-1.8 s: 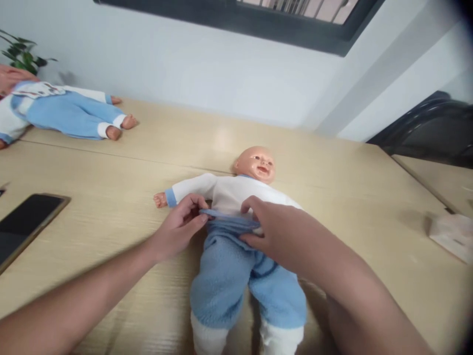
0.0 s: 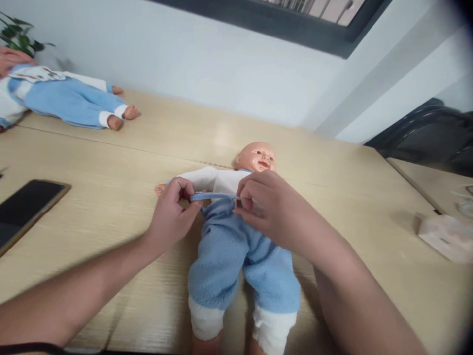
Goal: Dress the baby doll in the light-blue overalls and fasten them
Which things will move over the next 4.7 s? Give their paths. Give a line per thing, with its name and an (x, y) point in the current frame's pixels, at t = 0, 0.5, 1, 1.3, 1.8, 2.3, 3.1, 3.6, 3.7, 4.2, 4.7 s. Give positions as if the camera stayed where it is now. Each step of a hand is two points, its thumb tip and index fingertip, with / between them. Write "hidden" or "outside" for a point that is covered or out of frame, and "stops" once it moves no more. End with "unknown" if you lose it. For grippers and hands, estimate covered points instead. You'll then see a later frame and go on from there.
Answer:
left hand: (199, 196)/(191, 196) (199, 196)/(189, 200) (203, 200)/(200, 197) (204, 196)/(205, 191) (202, 195)/(203, 201) (199, 198)/(206, 191) (202, 191)/(199, 185) (202, 193)/(206, 186) (203, 191)/(207, 186) (212, 196)/(213, 188) (209, 199)/(209, 195)
right hand: (240, 209)/(250, 212) (236, 206)/(234, 208) (242, 199)/(238, 185) (242, 201)/(237, 193) (237, 203)/(225, 182) (241, 187)/(229, 175) (241, 190)/(232, 177) (250, 181)/(235, 177) (249, 182)/(236, 171) (244, 191)/(233, 168) (244, 191)/(239, 167)

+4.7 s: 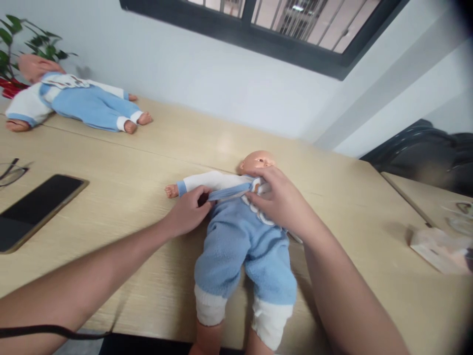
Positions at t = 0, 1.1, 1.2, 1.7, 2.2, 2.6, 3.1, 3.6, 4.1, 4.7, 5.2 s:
baby doll in white top: (245, 226) (245, 226) (245, 226) (245, 226) (246, 226) (250, 224) (247, 236) (239, 238) (233, 230) (237, 228) (239, 230)
light-blue overalls: (245, 242) (245, 242) (245, 242) (244, 241) (243, 241) (243, 245) (241, 255) (232, 258) (223, 253) (231, 248) (233, 247)
left hand: (216, 200)/(215, 196) (217, 199)/(214, 189) (215, 199)/(215, 193) (214, 198)/(216, 192) (213, 203)/(216, 197) (205, 201)/(210, 196) (201, 189)/(203, 179) (204, 185)/(204, 174) (207, 188)/(189, 218) (210, 215)/(190, 221) (194, 213)/(180, 218)
right hand: (248, 193)/(245, 172) (250, 196)/(247, 198) (249, 197)/(248, 206) (248, 188)/(242, 196) (208, 185)/(200, 180) (238, 180)/(221, 176) (240, 196)/(217, 195) (213, 176)/(218, 185) (205, 169)/(216, 179) (208, 173)/(214, 174) (237, 164)/(246, 176)

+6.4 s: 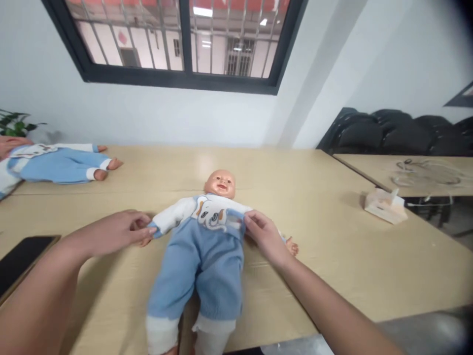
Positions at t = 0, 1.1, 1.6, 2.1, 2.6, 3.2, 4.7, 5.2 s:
baby doll in white top: (207, 240) (207, 239) (209, 239) (211, 240) (212, 240) (210, 241) (221, 248) (216, 238)
light-blue overalls: (202, 259) (208, 261) (207, 262) (210, 264) (210, 261) (214, 263) (216, 274) (211, 259)
left hand: (158, 229)/(154, 233) (224, 217)/(231, 216) (219, 216)/(224, 214) (221, 212)/(227, 212) (221, 207)/(220, 205) (231, 231)/(231, 213) (240, 245)/(240, 228) (223, 199)/(220, 191)
right hand: (244, 216)/(243, 223) (285, 243)/(287, 231) (280, 240)/(279, 228) (240, 212)/(234, 202) (239, 211)/(237, 219) (246, 206)/(243, 213) (250, 199)/(248, 203) (252, 218)/(258, 226)

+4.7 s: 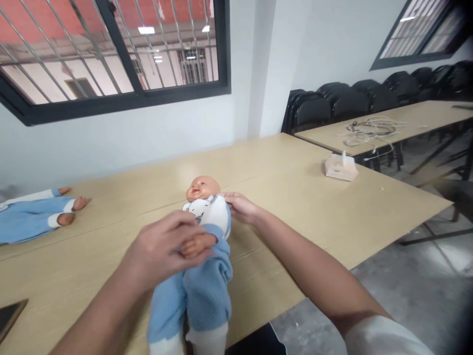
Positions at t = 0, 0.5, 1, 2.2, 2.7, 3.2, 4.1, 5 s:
baby doll in white top: (197, 252) (188, 244) (191, 246) (193, 245) (193, 245) (193, 245) (191, 240) (192, 233)
light-blue overalls: (194, 278) (184, 265) (189, 269) (191, 263) (191, 263) (191, 263) (187, 262) (185, 256)
left hand: (205, 244)/(202, 228) (178, 206)/(175, 200) (199, 220)/(193, 206) (216, 254)/(222, 251) (209, 255)/(213, 254) outside (155, 332)/(160, 333) (166, 331)/(167, 336)
right hand: (217, 197)/(217, 202) (222, 214)/(230, 220) (218, 213)/(220, 224) unknown

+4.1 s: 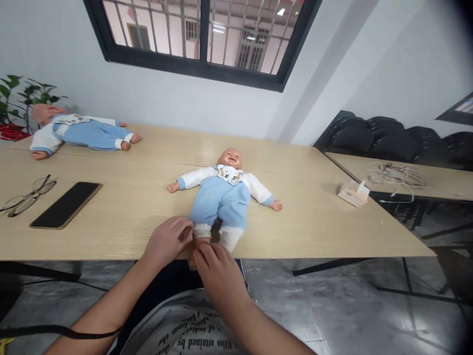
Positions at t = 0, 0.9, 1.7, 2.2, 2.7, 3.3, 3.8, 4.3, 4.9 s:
left hand: (190, 230)/(192, 232) (193, 234)/(192, 238) (213, 252)/(217, 242) (218, 248)/(217, 236) (227, 257)/(225, 245) (207, 228)/(207, 210) (191, 213)/(196, 206) (209, 176)/(208, 178) (206, 177)/(205, 178)
right hand: (197, 261)/(195, 257) (202, 241)/(199, 230) (225, 237)/(224, 239) (232, 230)/(230, 232) (244, 251)/(242, 245) (246, 236)/(241, 225) unknown

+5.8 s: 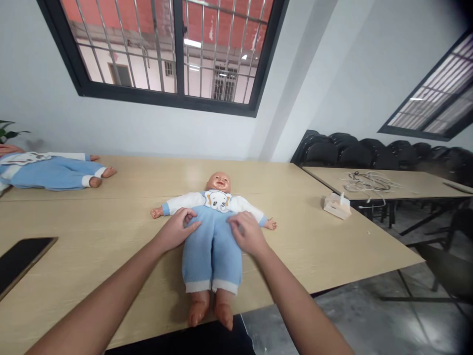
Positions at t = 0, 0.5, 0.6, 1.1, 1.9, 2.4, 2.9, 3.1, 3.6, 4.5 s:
baby doll in white top: (214, 222) (225, 218) (229, 215) (265, 179) (290, 172) stops
light-blue overalls: (213, 238) (220, 230) (224, 226) (261, 180) (283, 174) stops
left hand: (200, 221)/(196, 216) (203, 224)/(205, 212) (198, 217)/(199, 210) (193, 218)/(194, 221) (194, 225)/(196, 225) (194, 231)/(196, 232) (196, 231)/(194, 235) stops
right hand: (231, 225)/(228, 226) (203, 268)/(196, 247) (204, 254)/(199, 237) (243, 184)/(243, 182) (254, 188)/(252, 184) (256, 197)/(251, 199) (246, 197)/(246, 207) (227, 208)/(232, 217) (218, 211)/(224, 220) (218, 210)/(223, 219)

